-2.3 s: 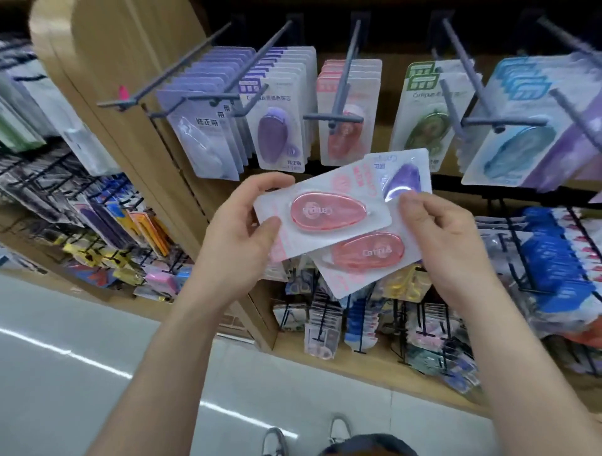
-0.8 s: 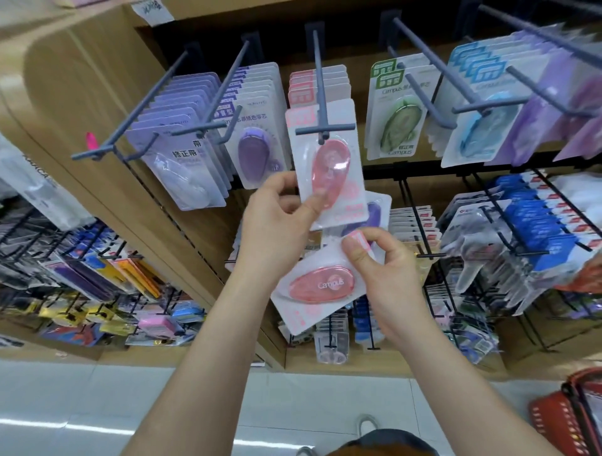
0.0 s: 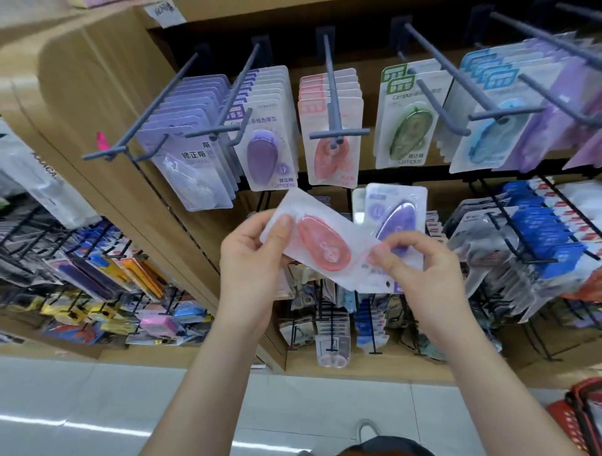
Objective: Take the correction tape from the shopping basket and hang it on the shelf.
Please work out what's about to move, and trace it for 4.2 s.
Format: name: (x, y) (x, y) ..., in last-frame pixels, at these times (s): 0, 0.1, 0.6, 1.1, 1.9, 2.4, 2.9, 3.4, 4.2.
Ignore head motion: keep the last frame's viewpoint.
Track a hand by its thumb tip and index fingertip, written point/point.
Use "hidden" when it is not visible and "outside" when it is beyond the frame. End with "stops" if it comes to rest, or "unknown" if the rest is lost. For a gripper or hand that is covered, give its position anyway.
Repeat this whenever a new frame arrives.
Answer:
pink correction tape pack: (325, 243) (320, 227) (348, 262) (332, 207) (341, 189) (330, 159) (333, 151) stops
purple correction tape pack: (395, 228) (385, 235) (389, 189) (375, 223) (392, 207) (423, 208) (352, 252) (342, 240) (291, 259)
green correction tape pack: (358, 207) (356, 204) (344, 184) hidden hidden (382, 196) (398, 279) (340, 280) (336, 268)
left hand: (285, 217)/(299, 213) (275, 205)/(287, 204) (337, 216)/(348, 214) (330, 152)/(330, 154) (350, 207)/(325, 150) (334, 182)/(313, 144) (324, 206)/(320, 197) (292, 231)/(296, 221) (304, 247)/(291, 232)
right hand: (370, 248)/(378, 250) (361, 258)/(368, 257) (365, 218)/(372, 225) (348, 235)/(336, 241) (368, 221)/(359, 220) (408, 225)/(398, 218) (369, 286)/(376, 186) (385, 209)/(376, 223) (322, 225)/(331, 239)

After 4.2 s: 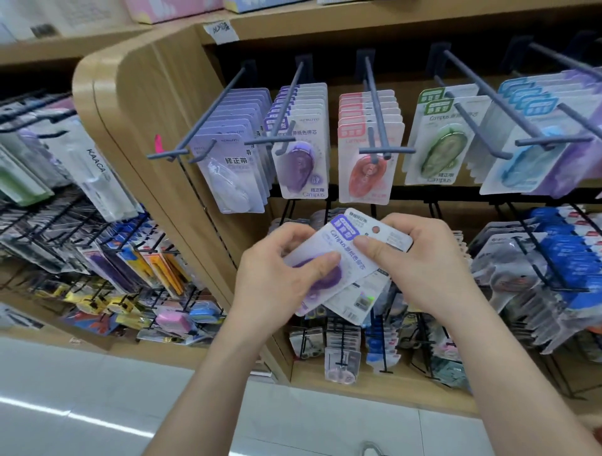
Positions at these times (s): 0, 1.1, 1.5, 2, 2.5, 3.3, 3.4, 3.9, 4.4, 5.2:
purple correction tape pack: (325, 265) (284, 210) (290, 199) (296, 164) (296, 164) hidden hidden hidden hidden hidden
green correction tape pack: (367, 277) (321, 291) (318, 282) (342, 252) (280, 240) (290, 205) (291, 205) (292, 184) (297, 174) hidden
left hand: (337, 255)/(325, 240) (265, 158)/(265, 160) (299, 219)/(276, 173) (317, 225)/(286, 178) (288, 224)/(299, 208) (271, 150)/(279, 155) (267, 150)/(282, 152) (287, 210)/(273, 172) (296, 245)/(301, 226) outside
right hand: (355, 235)/(363, 249) (311, 233)/(309, 244) (321, 216)/(316, 227) (370, 208)/(365, 221) (309, 269)/(296, 256) (314, 243)/(314, 258) (315, 243)/(313, 259) (324, 243)/(312, 229) (424, 324)/(409, 316) outside

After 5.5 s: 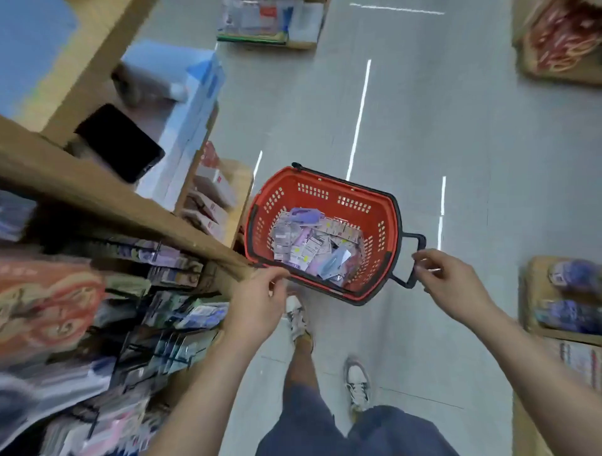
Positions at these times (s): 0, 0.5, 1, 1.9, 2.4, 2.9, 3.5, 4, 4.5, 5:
lavender correction tape pack: hidden hidden hidden (355, 227) (359, 229) (335, 210) (326, 192) (330, 154) (232, 207) outside
pink correction tape pack: hidden hidden hidden (344, 239) (351, 247) (333, 241) (335, 171) (357, 135) (261, 171) (39, 447)
blue correction tape on white card: hidden hidden hidden hidden hidden (327, 225) (330, 156) (293, 188) (214, 256) outside
slim light blue correction tape pack: hidden (332, 261) (332, 261) (324, 252) (320, 250) (309, 217) (299, 213) (312, 209) (221, 278) outside
left hand: (279, 281)/(287, 274) (310, 243)/(315, 239) (330, 243)/(329, 242) (321, 248)/(319, 240) (325, 247)/(321, 245) (315, 207)/(314, 207) (321, 183)/(317, 196) (322, 186)/(310, 172) (197, 235)/(208, 255) outside
right hand: (417, 270)/(407, 262) (353, 237)/(360, 224) (352, 247)/(351, 237) (340, 236)/(344, 232) (350, 241)/(346, 234) (321, 228)/(322, 227) (329, 188)/(322, 178) (330, 158)/(324, 157) (230, 222)/(225, 218) outside

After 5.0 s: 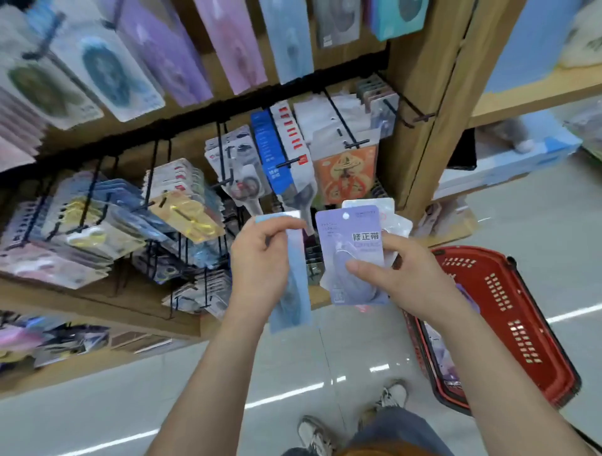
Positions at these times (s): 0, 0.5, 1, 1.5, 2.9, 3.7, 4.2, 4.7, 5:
lavender correction tape pack: (352, 256) (184, 295) (93, 240) outside outside outside stops
pink correction tape pack: (395, 226) (210, 351) (160, 336) (124, 288) outside outside outside outside outside
blue correction tape on white card: (369, 205) (279, 212) (186, 219) (91, 227) outside outside outside outside outside
slim light blue correction tape pack: (287, 273) (126, 365) (91, 307) (48, 244) outside outside outside outside outside
left hand: (278, 230)/(306, 221) (132, 265)/(131, 271) outside outside outside outside outside outside outside
right hand: (350, 262)/(346, 249) (171, 290)/(206, 328) (113, 327)/(113, 307) (75, 279)/(77, 274) outside outside outside outside outside

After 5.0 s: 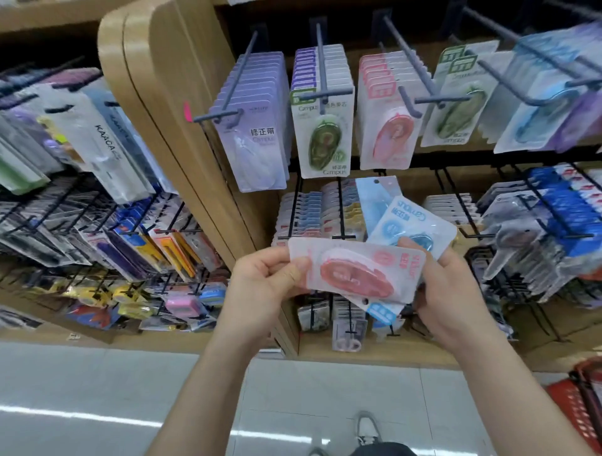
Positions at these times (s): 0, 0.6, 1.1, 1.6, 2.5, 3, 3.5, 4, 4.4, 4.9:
pink correction tape pack: (356, 271) (411, 198) (408, 179) (401, 174) (381, 132) stops
blue correction tape on white card: (406, 240) (454, 245) (443, 231) (439, 224) (459, 230) (531, 233) (587, 200) outside (596, 159) (538, 104)
slim light blue correction tape pack: (378, 199) (467, 174) hidden hidden (493, 161) outside outside outside outside outside
left hand: (305, 260)/(316, 252) (409, 140)/(426, 131) (407, 115)/(415, 97) (416, 147)/(403, 104) (471, 199)/(459, 178) (473, 234)/(482, 195) outside outside outside (545, 124)/(541, 75)
right hand: (401, 245)/(384, 235) (444, 226)/(436, 210) (441, 204)/(430, 197) (437, 194)/(426, 191) (479, 220)/(472, 207) outside/(582, 236) outside/(587, 222) outside/(583, 223) outside/(599, 197) outside

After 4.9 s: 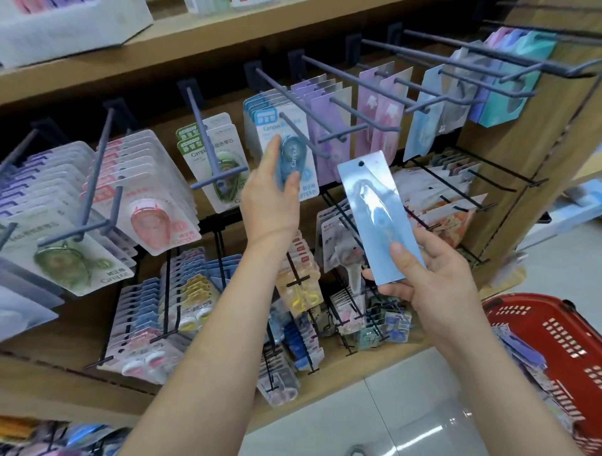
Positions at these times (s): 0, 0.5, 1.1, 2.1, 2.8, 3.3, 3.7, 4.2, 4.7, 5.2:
slim light blue correction tape pack: (381, 218) (393, 272) (534, 208) (502, 142) (451, 107) hidden hidden hidden hidden hidden
gray correction tape packs: hidden hidden hidden hidden hidden hidden (565, 330) (489, 346) (530, 396) (525, 405)
green correction tape pack: hidden hidden hidden hidden hidden hidden hidden (500, 340) (495, 343) (502, 363)
left hand: (295, 173)/(273, 134) (386, 224)/(394, 232) (536, 149)/(552, 156) (517, 156)/(497, 114) (465, 171)/(458, 143) outside (564, 359)/(563, 355) (487, 349)/(478, 340) (499, 360)/(483, 338) (514, 373)/(481, 352)
right hand: (393, 245)/(392, 223) (398, 317)/(397, 287) (531, 250)/(507, 244) (521, 169)/(514, 165) (540, 207)/(535, 194) outside outside (499, 360)/(509, 362) (529, 381)/(549, 389) (529, 399)/(537, 394)

